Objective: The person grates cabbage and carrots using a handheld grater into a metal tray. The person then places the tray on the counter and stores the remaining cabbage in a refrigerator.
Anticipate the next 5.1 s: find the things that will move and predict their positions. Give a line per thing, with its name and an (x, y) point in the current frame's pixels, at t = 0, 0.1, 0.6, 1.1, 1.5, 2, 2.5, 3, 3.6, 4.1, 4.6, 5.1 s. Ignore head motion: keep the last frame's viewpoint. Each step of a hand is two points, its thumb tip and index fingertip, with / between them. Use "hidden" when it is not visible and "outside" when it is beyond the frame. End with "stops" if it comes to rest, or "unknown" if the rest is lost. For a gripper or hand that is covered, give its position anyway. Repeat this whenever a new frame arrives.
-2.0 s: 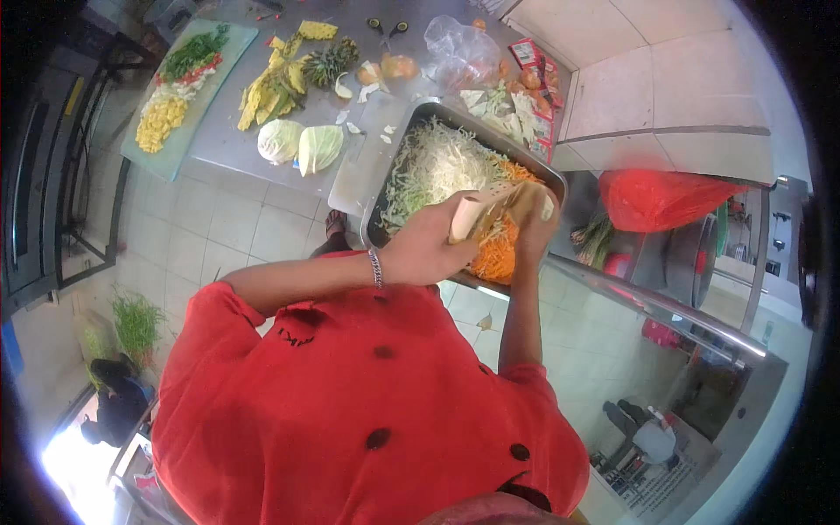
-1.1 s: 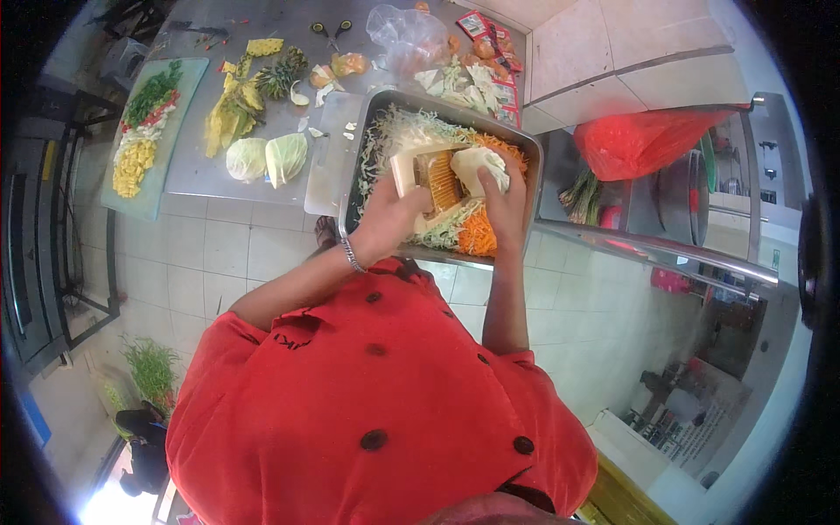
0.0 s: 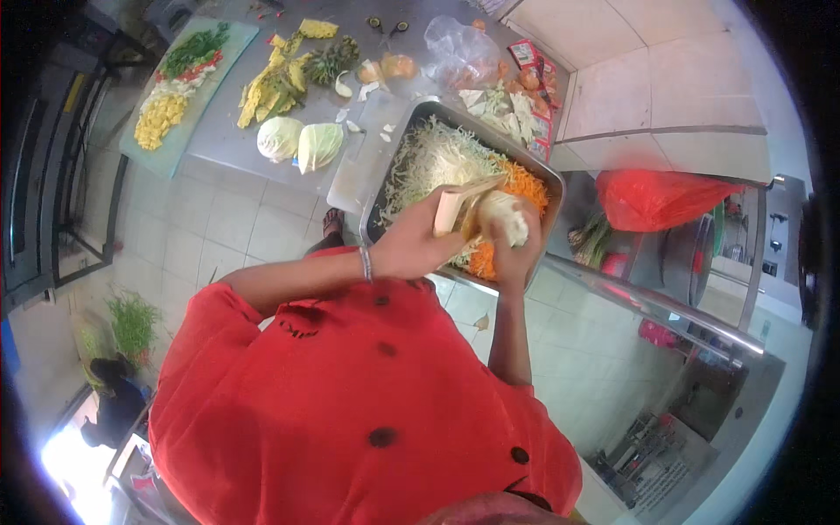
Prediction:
wooden handheld grater: (466, 205) (472, 212) (477, 217) (472, 215) (471, 212) (478, 208) (479, 205) (485, 217) (483, 214) (490, 205) (495, 206) (502, 214)
cabbage wedge: (504, 217) (520, 209) (526, 216) (516, 219) (504, 222) (522, 205) (514, 208) (531, 215) (514, 228) (530, 212) (538, 197) (544, 198)
left hand: (458, 243)/(462, 198) (461, 245)/(468, 200) (468, 251)/(479, 203) (468, 243)/(472, 202) (467, 241)/(469, 199) (472, 241)/(476, 197) (478, 235)/(478, 190) (479, 257)/(479, 209) (483, 246)/(477, 198) (492, 238)/(489, 188) (493, 245)/(489, 193) (501, 252)/(499, 204)
right hand: (498, 219)/(516, 204) (507, 215)/(523, 201) (515, 216)/(530, 202) (504, 222)/(518, 207) (491, 227)/(504, 210) (515, 208)/(526, 191) (512, 190)/(518, 191) (519, 194)/(523, 192) (505, 213)/(512, 206) (518, 193)/(522, 188) (528, 189)/(530, 191) (534, 190)/(535, 193)

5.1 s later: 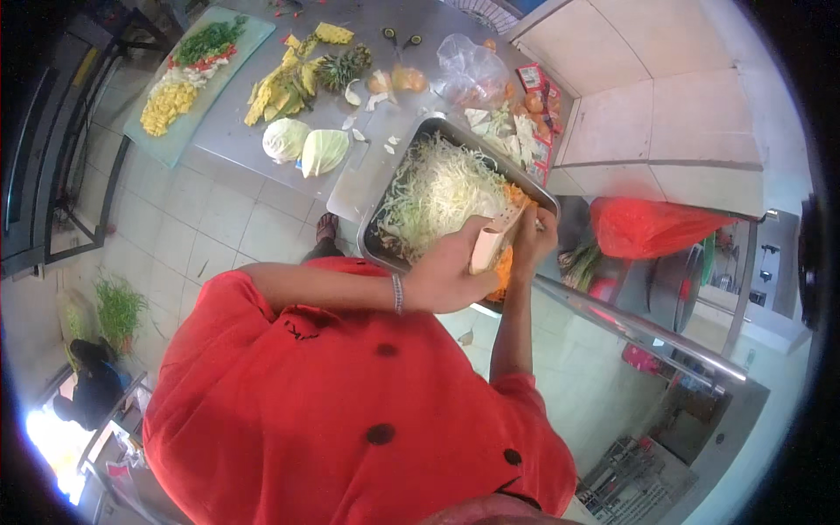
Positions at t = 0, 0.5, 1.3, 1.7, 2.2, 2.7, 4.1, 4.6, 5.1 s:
wooden handheld grater: (497, 236) (488, 235) (482, 232) (490, 230) (486, 233) (480, 227) (458, 214) (453, 219) (416, 204)
cabbage wedge: (537, 223) (528, 226) (523, 232) (532, 222) (531, 215) (520, 217) (502, 204) (515, 215) (531, 230)
left hand: (493, 273)/(494, 227) (485, 264)/(480, 218) (483, 265)/(478, 220) (487, 267)/(484, 223) (483, 268)/(481, 219) (475, 262)/(472, 219) (454, 229)/(464, 198) (425, 232)/(441, 197) (338, 209)/(371, 185)
right hand: (528, 214)/(529, 217) (519, 211)/(520, 215) (512, 218)/(514, 221) (520, 214)/(521, 218) (519, 204)/(520, 210) (508, 203)/(509, 208) (493, 202)/(502, 195) (506, 215)/(519, 199) (528, 222)/(530, 217)

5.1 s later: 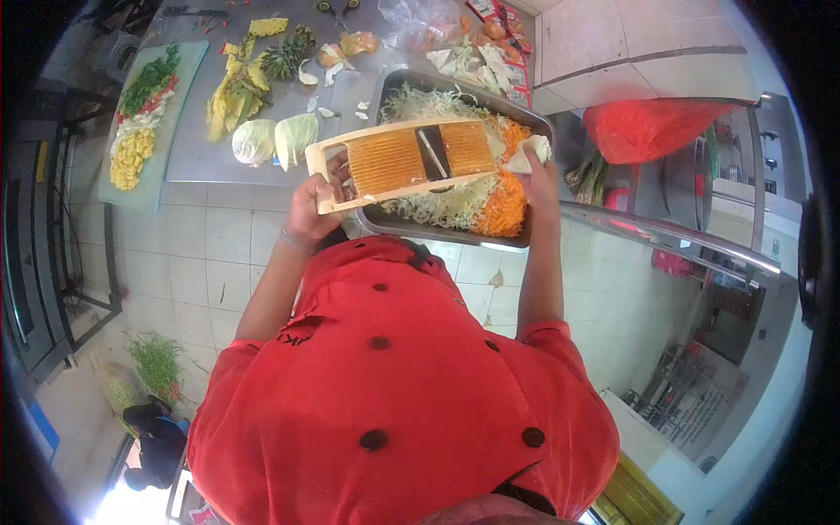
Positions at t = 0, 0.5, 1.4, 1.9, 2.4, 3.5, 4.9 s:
wooden handheld grater: (404, 159) (374, 137) (387, 151) (386, 151) (399, 149) (448, 138) (481, 161)
cabbage wedge: (530, 154) (511, 147) (505, 149) (538, 136) (439, 128) (474, 116) hidden
left hand: (326, 188)/(353, 154) (298, 176)/(319, 137) (323, 182)/(337, 143) (325, 182)/(339, 146) (379, 176)/(383, 134) (456, 190)/(439, 136) (468, 226)/(466, 167)
right hand: (525, 146)/(526, 141) (509, 136)/(522, 120) (496, 169)/(509, 137) (524, 145)/(546, 127) (436, 147)/(438, 119) (482, 100)/(483, 86) (508, 128)/(493, 115)

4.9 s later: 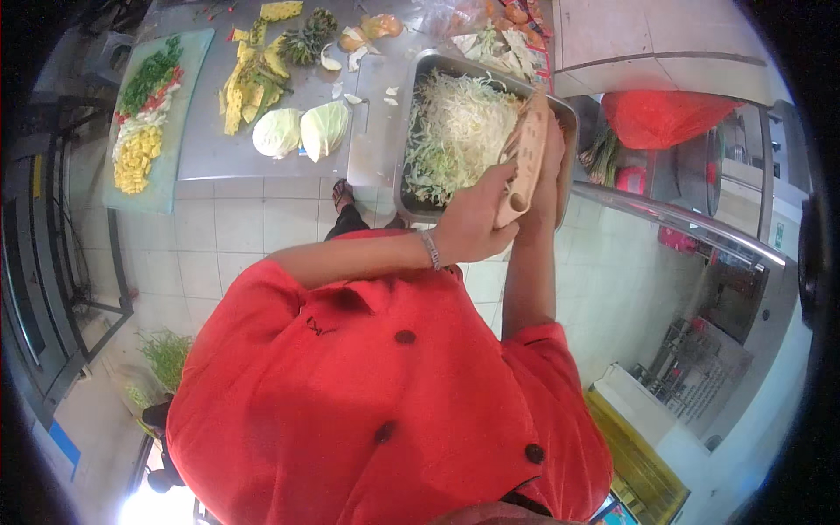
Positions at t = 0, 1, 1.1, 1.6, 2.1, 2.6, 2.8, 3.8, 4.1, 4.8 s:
wooden handheld grater: (526, 155) (528, 173) (524, 171) (540, 186) (542, 176) (552, 179) (552, 170) (537, 151) (489, 84) (412, 96)
left hand: (512, 217)/(513, 161) (517, 227)/(507, 172) (519, 229)/(512, 173) (529, 253)/(532, 193) (531, 236)/(530, 176) (539, 232)/(542, 174) (541, 231)/(541, 174) (528, 209)/(526, 143) (467, 123)/(461, 81) (400, 140)/(368, 101)
right hand: (547, 121)/(529, 106) (545, 145)/(534, 122) (537, 150)/(534, 130) (552, 148)/(541, 133) (556, 149)/(545, 134) (561, 151)/(549, 137) (563, 146)/(550, 132) (562, 95)/(538, 88) (541, 37)/(533, 34) (448, 203)/(443, 173)

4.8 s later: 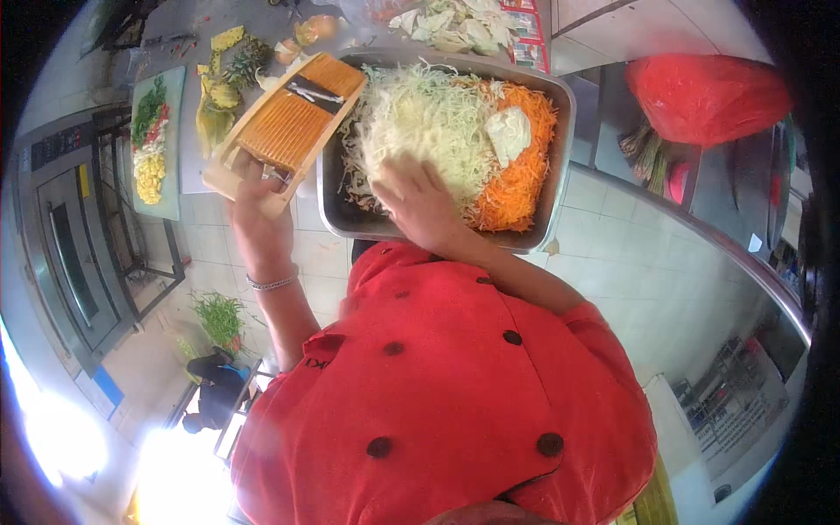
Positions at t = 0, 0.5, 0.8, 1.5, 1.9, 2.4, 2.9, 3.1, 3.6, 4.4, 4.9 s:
wooden handheld grater: (289, 125) (260, 140) (254, 141) (393, 145) (412, 148) (446, 191) (446, 194) (446, 187) (444, 188) (432, 178) (443, 181)
loose cabbage leaf piece: (508, 133) (501, 132) (544, 121) (471, 135) (469, 138) hidden hidden hidden hidden hidden hidden
left hand: (262, 183)/(250, 141) (240, 199)/(223, 160) (235, 203)/(216, 164) (384, 194)/(377, 141) (422, 210)/(398, 151) (445, 256)/(431, 189) (449, 270)/(437, 200) (453, 260)/(441, 193) (456, 265)/(439, 194) (448, 251)/(425, 182) (451, 257)/(429, 183)
right hand: (390, 213)/(378, 182) (496, 144)/(506, 107) (556, 119)/(546, 99) (491, 128)/(482, 116) (445, 123)/(464, 113) (500, 145)/(506, 136) (501, 149)/(504, 140) (504, 152)/(506, 142) (488, 160)/(491, 155) (475, 142)/(477, 133) (491, 139)/(484, 137)

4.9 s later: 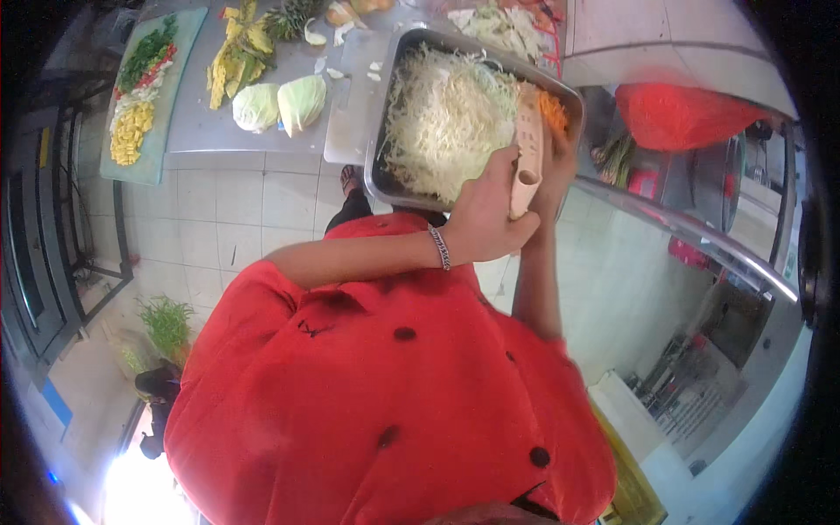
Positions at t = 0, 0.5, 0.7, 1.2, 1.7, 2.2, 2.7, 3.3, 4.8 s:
wooden handheld grater: (528, 147) (536, 171) (537, 170) (531, 168) (525, 161) (520, 149) (520, 153) (532, 168) (533, 157)
left hand: (527, 213)/(514, 148) (527, 238)/(522, 175) (521, 226)/(514, 163) (520, 234)/(518, 173) (515, 226)/(508, 162) (517, 226)/(510, 162) (516, 225)/(510, 161) (519, 244)/(518, 179) (526, 228)/(520, 155)
right hand: (544, 125)/(532, 124) (552, 129)/(544, 117) (549, 127)/(544, 112) (548, 124)/(544, 103) (542, 127)/(537, 106) (541, 124)/(540, 101) (544, 129)/(541, 108) (555, 128)/(531, 110) (548, 81)/(530, 73)

